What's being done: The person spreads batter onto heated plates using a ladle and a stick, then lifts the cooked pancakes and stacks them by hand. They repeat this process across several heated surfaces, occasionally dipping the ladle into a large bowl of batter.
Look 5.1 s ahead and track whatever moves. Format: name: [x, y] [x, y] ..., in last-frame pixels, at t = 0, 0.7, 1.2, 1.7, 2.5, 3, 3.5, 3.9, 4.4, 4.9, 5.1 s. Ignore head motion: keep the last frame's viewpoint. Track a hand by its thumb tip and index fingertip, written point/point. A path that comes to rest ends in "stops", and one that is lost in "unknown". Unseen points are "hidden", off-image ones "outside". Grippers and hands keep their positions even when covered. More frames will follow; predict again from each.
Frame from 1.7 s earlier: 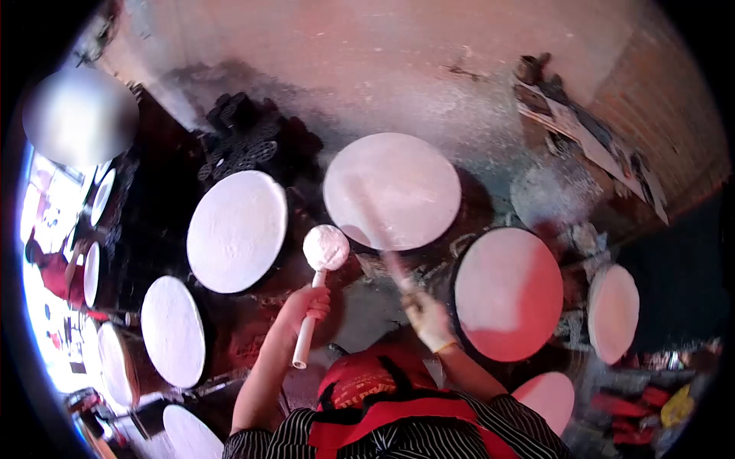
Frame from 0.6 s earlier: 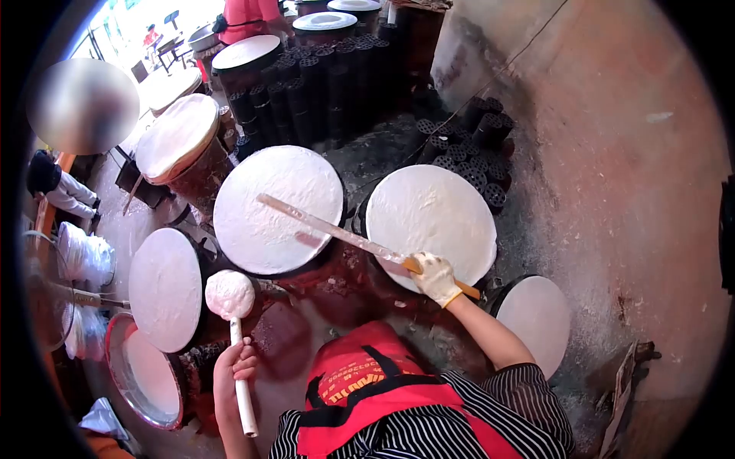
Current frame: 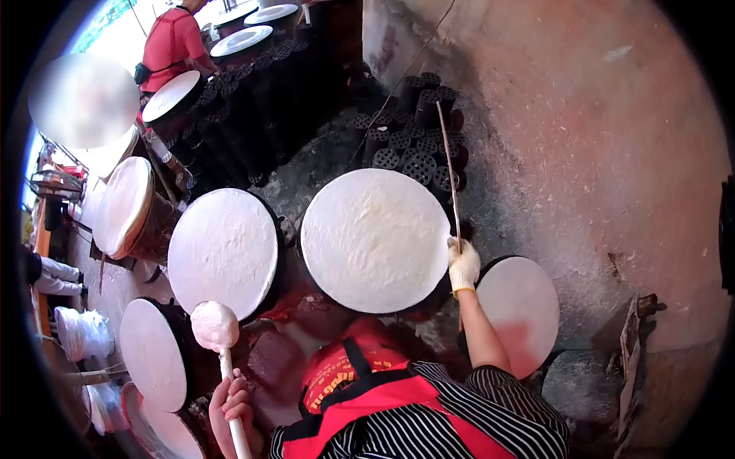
ladle with white handle: [226, 365] [169, 368] [101, 368] [89, 368] [170, 293] [410, 250] [397, 214] [361, 216] [277, 340] [286, 361] [305, 366]
long wooden spreader stick: [455, 212] [189, 151] [70, 183] [101, 262] [333, 237] [464, 299] [445, 272] [411, 265] [411, 282] [438, 271] [407, 262]
thin round pancake: [376, 240] [288, 218] [138, 149] [118, 203] stops
left hand: [220, 382]/[232, 373] [171, 382]/[175, 378] [104, 374]/[106, 372] [92, 378]/[93, 372] [170, 303]/[180, 301] [409, 264]/[403, 257] [388, 226]/[384, 223] [364, 226]/[365, 230] [293, 345]/[289, 356] [302, 359]/[302, 362] [318, 362]/[319, 369]
right hand: [450, 241]/[456, 240] [267, 191]/[271, 174] [73, 162]/[76, 157] [105, 250]/[105, 246] [399, 324]/[393, 304] [470, 330]/[462, 314] [445, 283]/[443, 272] [402, 268]/[413, 257] [406, 292]/[411, 281] [436, 279]/[432, 273] [410, 276]/[406, 267]

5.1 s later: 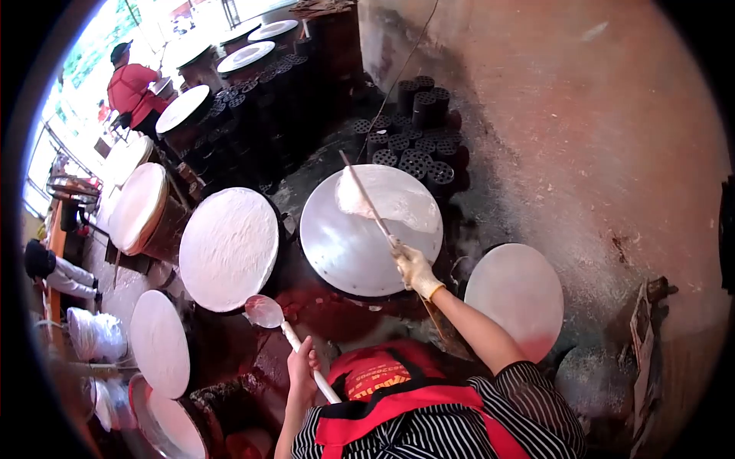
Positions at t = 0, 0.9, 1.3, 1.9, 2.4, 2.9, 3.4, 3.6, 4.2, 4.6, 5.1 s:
ladle with white handle: [295, 342] [309, 379] [298, 354] [236, 402] [241, 407] [277, 392] [319, 381] [319, 375] [315, 370] [330, 361] [349, 300]
long wooden spreader stick: [393, 243] [414, 236] [434, 275] [290, 268] [356, 315] [396, 313] [445, 270] [414, 264] [426, 288] [415, 288] [375, 322]
left hand: [308, 339]/[309, 347] [325, 375]/[324, 371] [313, 358]/[314, 353] [248, 404]/[251, 400] [252, 411]/[255, 406] [290, 399]/[294, 394] [335, 383]/[336, 382] [333, 377]/[334, 374] [320, 372]/[319, 376] [334, 364]/[336, 366] [356, 291]/[354, 296]
right hand: [395, 255]/[393, 249] [419, 239]/[409, 236] [439, 284]/[432, 283] [287, 276]/[285, 269] [354, 324]/[355, 317] [397, 323]/[397, 312] [447, 274]/[442, 266] [419, 275]/[421, 261] [423, 300]/[424, 288] [416, 299]/[415, 289] [384, 337]/[381, 327]

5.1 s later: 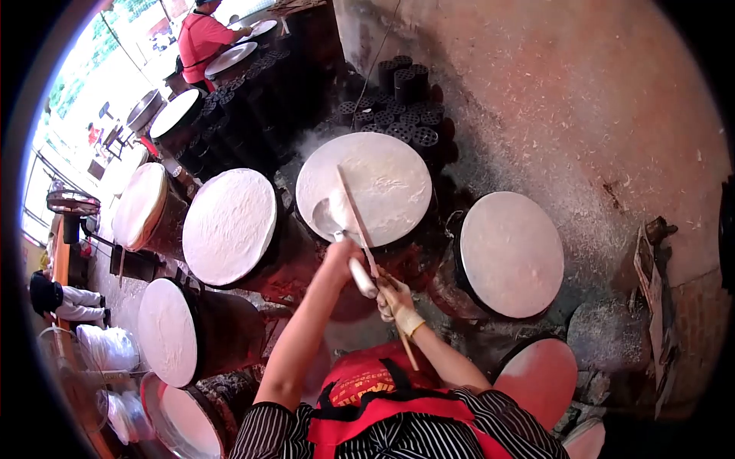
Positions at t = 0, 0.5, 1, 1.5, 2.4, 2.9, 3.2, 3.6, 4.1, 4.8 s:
ladle with white handle: [346, 247] [265, 322] [203, 377] [178, 368] [123, 351] [130, 383] [160, 434] [192, 427] [143, 435] outside
long wooden spreader stick: [373, 266] [393, 267] [214, 301] [162, 244] [161, 178] [144, 207] [132, 325] [171, 418] [162, 417] [136, 416]
thin round pancake: [230, 226] [230, 226] [230, 226] [199, 219] [143, 205] stops
left hand: [351, 238]/[350, 242] [269, 324]/[273, 326] [207, 377]/[209, 379] [179, 370]/[180, 365] [124, 353]/[125, 348] [131, 389]/[129, 379] [165, 436]/[159, 435] [192, 427]/[195, 426] [144, 438]/[143, 434] outside
right hand: [383, 281]/[379, 272] [391, 290]/[400, 276] [245, 305]/[234, 285] [172, 225]/[175, 223] [158, 189]/[159, 190] [144, 221]/[144, 221] [139, 333]/[144, 330] [177, 417]/[170, 414] [175, 413]/[162, 410] [152, 416]/[136, 412]

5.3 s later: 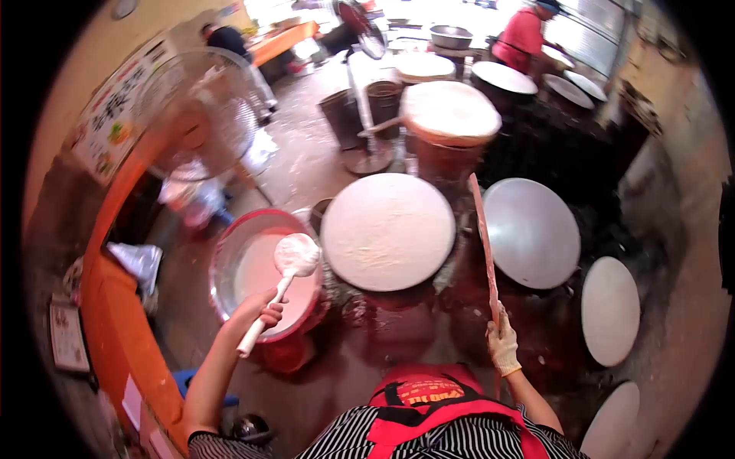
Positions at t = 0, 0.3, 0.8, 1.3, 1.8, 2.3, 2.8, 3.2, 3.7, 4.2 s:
ladle with white handle: [279, 290] [502, 210] [575, 233] [566, 190] [496, 260] [457, 296] [477, 305] [489, 331] [491, 340] [491, 315]
long wooden spreader stick: [493, 293] [572, 286] [585, 283] [581, 265] [553, 237] [548, 247] [569, 245] [579, 259] [574, 236] [577, 272]
left hand: [273, 289]/[283, 299] [499, 222]/[491, 227] [572, 243]/[567, 239] [558, 205]/[558, 203] [503, 266]/[502, 274] [470, 304]/[466, 306] [490, 311]/[487, 317] [503, 326]/[499, 326] [506, 344]/[499, 336] [503, 328]/[500, 318]
right hand: [491, 321]/[500, 303] [575, 310]/[579, 291] [583, 303]/[584, 293] [584, 268]/[577, 265] [551, 239]/[549, 237] [544, 251]/[547, 246] [568, 251]/[563, 248] [586, 260]/[578, 258] [581, 243]/[572, 244] [579, 284]/[572, 281]

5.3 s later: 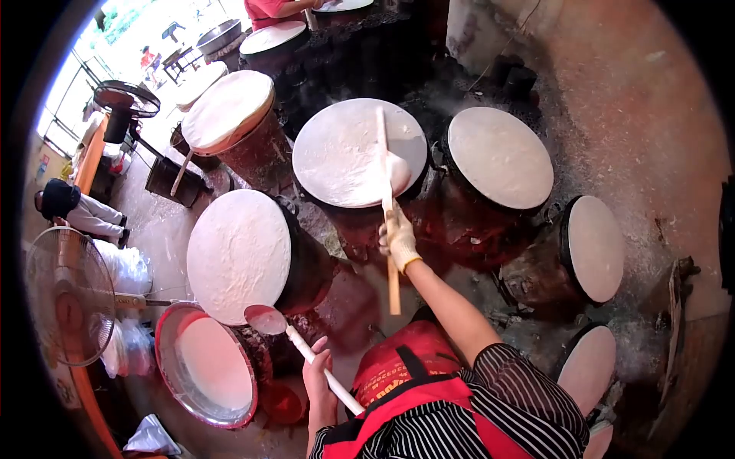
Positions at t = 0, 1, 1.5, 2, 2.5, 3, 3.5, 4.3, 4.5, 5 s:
ladle with white handle: [302, 347] [387, 262] [400, 255] [388, 231] [386, 191] [372, 271] [292, 397] [225, 419] [221, 414] [196, 385]
long wooden spreader stick: [388, 207] [414, 159] [440, 168] [437, 174] [435, 186] [447, 190] [268, 309] [208, 321] [207, 334] [127, 121]
thin round pancake: [238, 256] [238, 256] [238, 256] [238, 256] [238, 256] [238, 256] [238, 256] [238, 256] [229, 261] [173, 153]
left hand: [328, 352]/[324, 338] [409, 262]/[407, 258] [401, 249]/[403, 249] [389, 231]/[396, 233] [389, 187]/[395, 192] [374, 272]/[383, 272] [296, 398]/[300, 394] [225, 419]/[227, 414] [222, 414]/[224, 408] [198, 386]/[202, 382]
right hand: [389, 209]/[389, 204] [413, 161]/[412, 158] [440, 173]/[436, 166] [452, 180]/[442, 175] [450, 194]/[439, 192] [459, 210]/[458, 197] [291, 297]/[282, 290] [231, 310]/[224, 300] [228, 333]/[221, 315] [125, 140]/[129, 137]

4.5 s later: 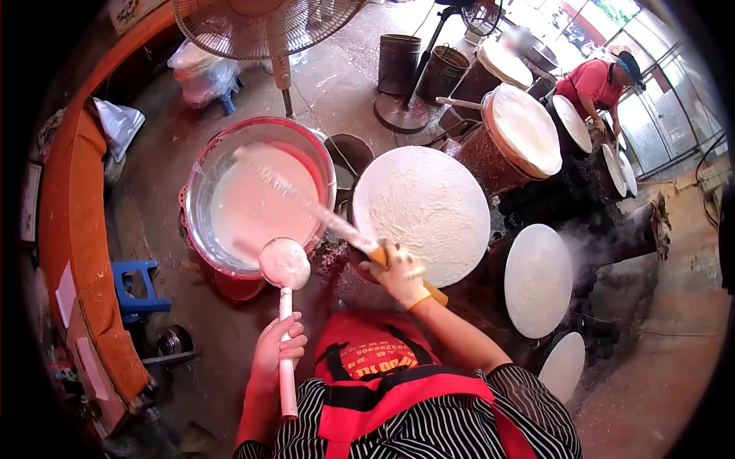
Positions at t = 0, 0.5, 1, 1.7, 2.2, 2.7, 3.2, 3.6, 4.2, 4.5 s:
ladle with white handle: [286, 314] [320, 282] [442, 229] [484, 217] [449, 174] [308, 277] [292, 305] [337, 326] [364, 353] [372, 368]
long wooden spreader stick: [350, 233] [584, 104] [572, 159] [557, 202] [469, 276] [441, 256] [446, 258] [479, 263] [486, 236] [474, 246]
thin round pancake: [421, 215] [525, 132] [526, 130] stops
left hand: [289, 318]/[296, 315] [324, 288]/[329, 287] [442, 245]/[446, 239] [484, 234]/[478, 235] [435, 190]/[439, 178] [311, 279]/[309, 290] [293, 302]/[306, 309] [333, 322]/[346, 335] [362, 346]/[372, 345] [371, 363]/[380, 362]
right hand: [372, 264]/[387, 248] [569, 103]/[563, 100] [564, 157]/[562, 162] [556, 212]/[544, 218] [455, 289]/[466, 281] [434, 258]/[445, 251] [446, 265]/[449, 258] [478, 262]/[473, 255] [493, 237]/[485, 231] [495, 256]/[483, 250]

